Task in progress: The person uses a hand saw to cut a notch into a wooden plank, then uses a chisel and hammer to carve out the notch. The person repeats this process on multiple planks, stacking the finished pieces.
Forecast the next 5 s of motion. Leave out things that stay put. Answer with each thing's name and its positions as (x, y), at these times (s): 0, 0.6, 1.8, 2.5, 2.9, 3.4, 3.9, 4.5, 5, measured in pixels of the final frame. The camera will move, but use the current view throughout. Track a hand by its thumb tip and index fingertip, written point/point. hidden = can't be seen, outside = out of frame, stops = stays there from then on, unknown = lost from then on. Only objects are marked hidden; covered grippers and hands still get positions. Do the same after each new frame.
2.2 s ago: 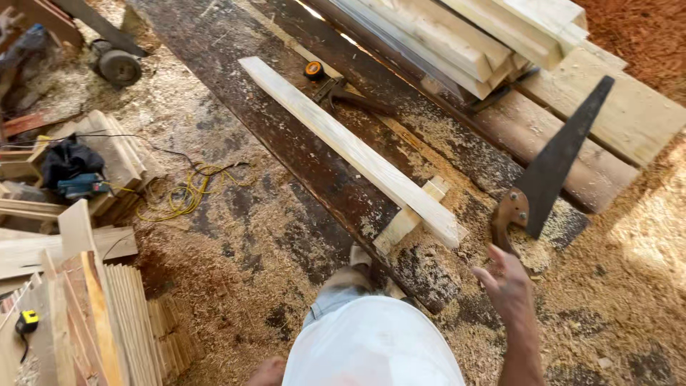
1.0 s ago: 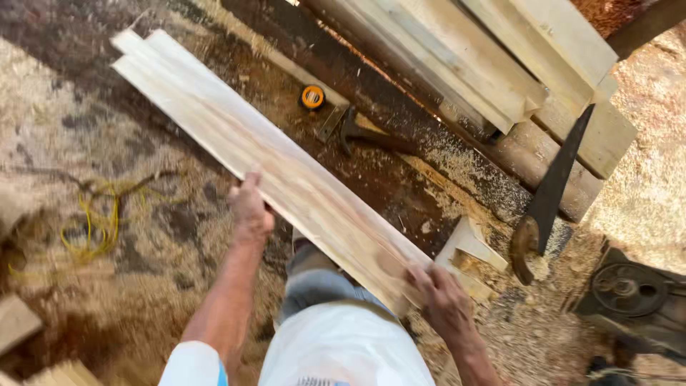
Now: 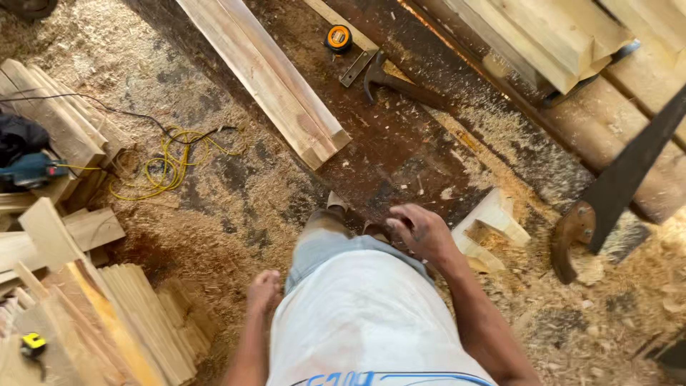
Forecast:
pale notched wooden plank: (249, 56) (249, 56) (222, 11) (252, 71) stops
claw hammer with wooden handle: (399, 85) (399, 85) (399, 85) (399, 85) (386, 82) (407, 89) (404, 87) (329, 124) (333, 104)
chisel with black and yellow handle: (584, 77) (584, 77) (576, 95) (335, 151) (258, 134) (288, 86) (294, 98) hidden hidden
left hand: (275, 275)/(278, 277) (291, 222)/(275, 213) (296, 135)/(289, 84) (311, 151)/(320, 137) (295, 129)/(301, 125) (315, 102)/(314, 94) (316, 108)/(318, 105) (319, 112)/(312, 107) (317, 102)/(320, 92)
right hand: (387, 224)/(389, 214) (414, 188)/(413, 182) (549, 103)/(549, 115) (347, 156)/(350, 141) (365, 83)/(376, 55) (404, 117)/(407, 114) (385, 102)/(392, 99) (331, 131)/(355, 119) (324, 120)/(346, 116)

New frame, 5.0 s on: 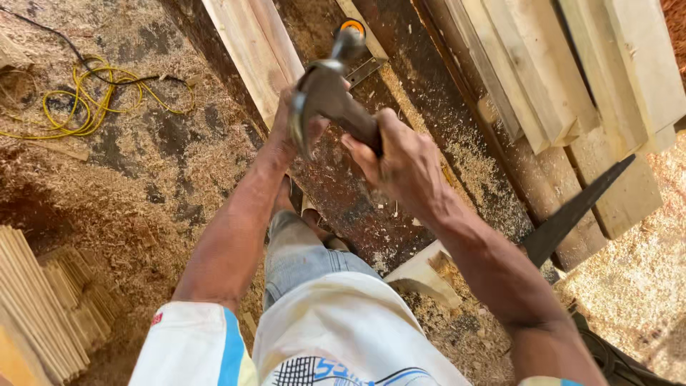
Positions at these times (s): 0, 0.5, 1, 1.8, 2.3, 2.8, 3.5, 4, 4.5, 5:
claw hammer with wooden handle: (343, 107) (324, 54) (362, 34) (341, 33) (313, 55) (330, 35) (438, 75) (452, 147) (424, 151) (326, 111)
chisel with black and yellow handle: hidden (288, 61) (294, 50) (296, 59) (288, 74) (298, 51) (302, 51) (305, 82) (325, 86) (308, 81)
left hand: (338, 109)/(342, 97) (320, 60)/(316, 35) (323, 49)/(320, 55) (315, 50)/(308, 42) (315, 51)/(316, 40) (316, 42)/(316, 33) (331, 44)/(324, 57) (333, 82)/(322, 89) (350, 93)/(344, 99) (329, 95)/(339, 81)
right hand: (353, 141)/(376, 140) (336, 80)/(364, 76) (322, 26)/(343, 34) (325, 34)/(351, 36) (317, 63)/(349, 61) (322, 48)/(350, 59) (423, 104)/(424, 116) (449, 174)/(438, 172) (425, 190)/(417, 177) (349, 131)/(368, 130)

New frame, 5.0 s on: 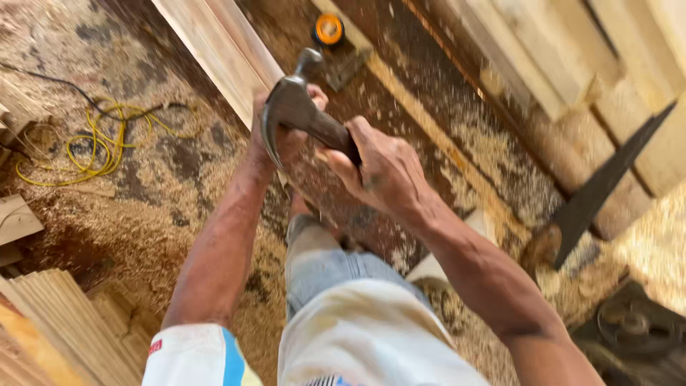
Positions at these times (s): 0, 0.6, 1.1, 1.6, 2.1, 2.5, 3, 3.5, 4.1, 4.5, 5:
claw hammer with wooden handle: (316, 120) (254, 55) (259, 14) (233, 44) (245, 30) (389, 142) (392, 173) (374, 179) (293, 222) (233, 161) (175, 55)
chisel with black and yellow handle: (288, 96) (271, 93) (275, 66) (272, 104) (274, 102) (197, 125) (242, 106) (233, 110) (248, 157) (239, 127) (228, 95)
left hand: (310, 108)/(318, 92) (283, 75)/(293, 71) (285, 78)/(290, 73) (277, 79)/(283, 69) (266, 46)/(268, 53) (218, 93)/(216, 116) (275, 102)/(263, 114) (265, 107)/(257, 116) (264, 133)/(262, 141) (262, 121)/(261, 121) (241, 91)/(243, 87)
right hand: (331, 147)/(352, 141) (278, 78)/(311, 69) (259, 56)/(296, 47) (250, 71)/(292, 63) (271, 67)/(297, 65) (382, 174)/(401, 177) (385, 210)/(399, 208) (366, 215)/(384, 210) (300, 249)/(323, 227) (259, 196)/(291, 185) (194, 108)/(240, 98)

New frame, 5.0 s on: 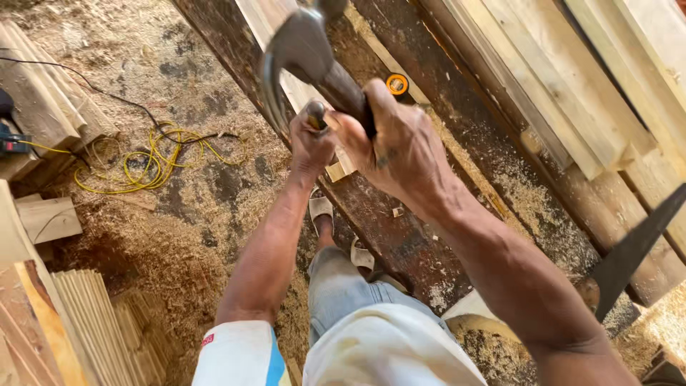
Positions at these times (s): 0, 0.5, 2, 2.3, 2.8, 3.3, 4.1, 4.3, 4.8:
claw hammer with wooden handle: (327, 75) (315, 101) (304, 87) (299, 78) (330, 79) (323, 112) (391, 113) (405, 121) (390, 153)
chisel with black and yellow handle: (316, 118) (317, 125) (311, 127) (318, 129) (330, 123) (313, 134) (280, 145) (309, 128) (308, 143)
left hand: (327, 116)/(330, 113) (331, 115)/(333, 110) (328, 111)/(325, 111) (335, 111)/(334, 103) (331, 116)/(330, 112) (339, 115)/(334, 103) (307, 130)/(306, 140) (328, 122)/(324, 135) (327, 126)/(326, 137)
right hand: (333, 115)/(360, 113) (314, 103)/(346, 102) (302, 118)/(320, 98) (303, 105)/(324, 87) (330, 108)/(350, 109) (337, 122)/(362, 123) (389, 147)/(407, 154) (404, 161)/(419, 166) (386, 185)/(406, 184)

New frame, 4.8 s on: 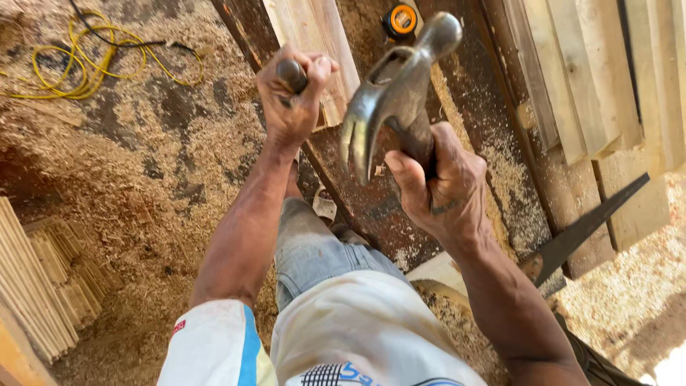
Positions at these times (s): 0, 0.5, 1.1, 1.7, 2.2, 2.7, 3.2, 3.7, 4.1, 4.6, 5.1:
pale notched wooden plank: (305, 24) (305, 24) (305, 24) (305, 24) (305, 24) (305, 24) (301, 9) outside (240, 21) outside outside
claw hammer with wooden handle: (405, 113) (345, 73) (337, 33) (356, 60) (343, 52) (388, 55) (455, 157) (490, 177) (467, 187) stops
chisel with black and yellow handle: (292, 77) (304, 67) (316, 57) (322, 90) (317, 87) (306, 71) (422, 124) (465, 138) (468, 156) stops
left hand: (320, 58)/(317, 73) (327, 49)/(315, 42) (326, 61)/(326, 58) (334, 58)/(331, 60) (341, 54)/(337, 49) (323, 46)/(324, 63) (364, 118)/(322, 109) (304, 168)/(283, 144) (188, 211)/(168, 203) (71, 117)/(68, 106) outside
right hand: (395, 154)/(415, 154) (354, 95)/(380, 99) (347, 65)/(375, 71) (361, 82)/(389, 85) (356, 70)/(380, 79) (364, 101)/(380, 101) (438, 179)/(448, 176) (470, 180)/(489, 174) (376, 66)/(384, 60) outside (390, 156)/(384, 175)

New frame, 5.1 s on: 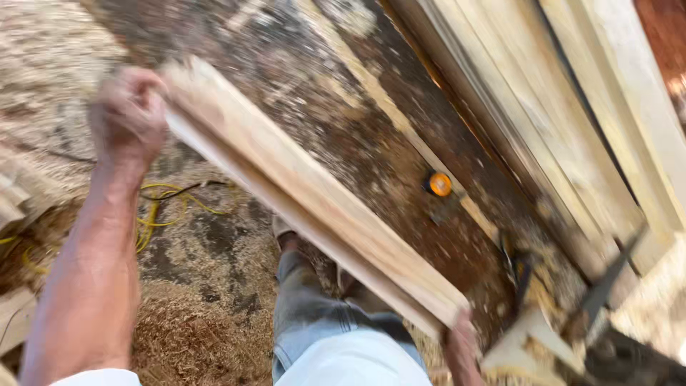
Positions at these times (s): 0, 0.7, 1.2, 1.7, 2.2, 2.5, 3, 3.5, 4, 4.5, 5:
pale notched wooden plank: (316, 198) (381, 218) (373, 217) (470, 273) stops
claw hammer with wooden handle: (523, 279) (526, 283) (528, 284) (474, 282) (500, 294) (504, 296) (490, 297) (502, 283) (546, 266) (465, 261) (481, 263)
chisel with black and yellow handle: (506, 255) (506, 255) (507, 253) (410, 284) (356, 271) (326, 244) (348, 246) (358, 207) (363, 190) hidden hidden
left hand: (160, 109)/(162, 107) (401, 268)/(371, 238) (374, 252)/(355, 228) (451, 301)/(454, 297) (403, 282)/(399, 284) (373, 251)/(358, 250) (403, 236)/(397, 233) (395, 220)/(393, 211) (394, 215)/(394, 213) (399, 226)/(399, 221) (484, 260)/(474, 237)
right hand: (462, 304)/(453, 308) (518, 291)/(526, 297) (523, 293)/(525, 288) (479, 308)/(479, 293) (500, 314)/(503, 310) (503, 314)/(505, 311) (489, 311)/(491, 309) (511, 313)/(509, 309) (569, 318)/(554, 299) (503, 299)/(511, 284) (510, 305)/(518, 284)

